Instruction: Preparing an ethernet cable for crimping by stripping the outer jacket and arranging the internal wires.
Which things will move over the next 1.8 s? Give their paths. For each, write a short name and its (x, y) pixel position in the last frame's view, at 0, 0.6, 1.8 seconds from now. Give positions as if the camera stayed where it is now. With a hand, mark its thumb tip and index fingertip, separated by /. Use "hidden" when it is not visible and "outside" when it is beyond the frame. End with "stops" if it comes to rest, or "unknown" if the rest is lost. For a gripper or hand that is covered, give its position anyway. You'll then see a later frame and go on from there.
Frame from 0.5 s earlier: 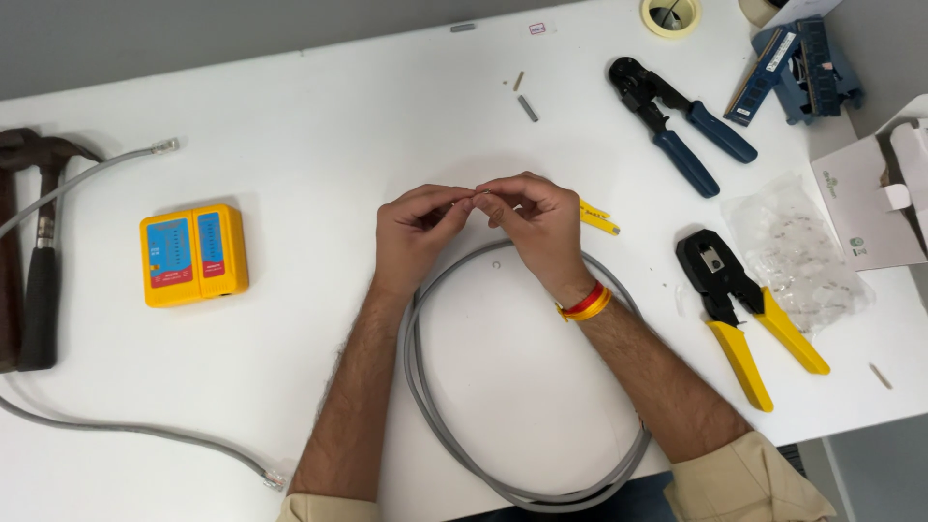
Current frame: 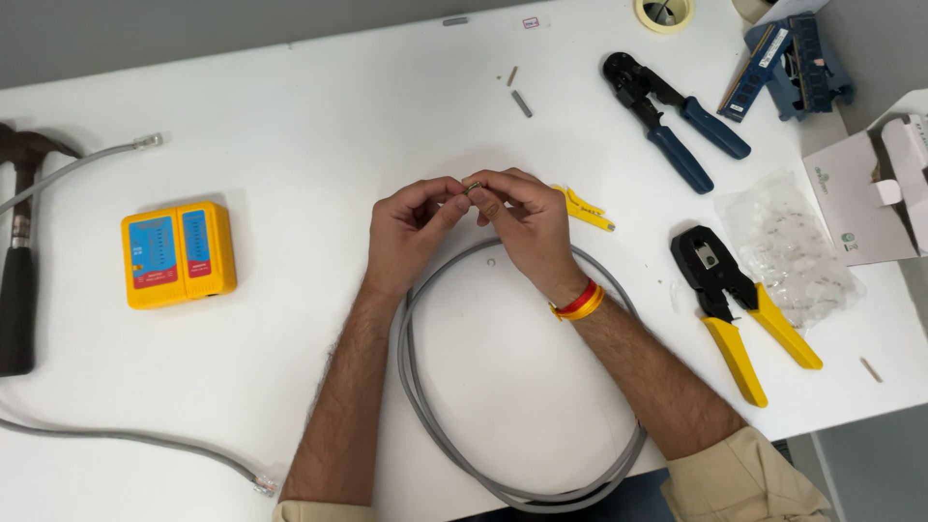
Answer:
left hand: (461, 203)/(463, 190) (382, 202)/(382, 243) (456, 193)/(463, 192)

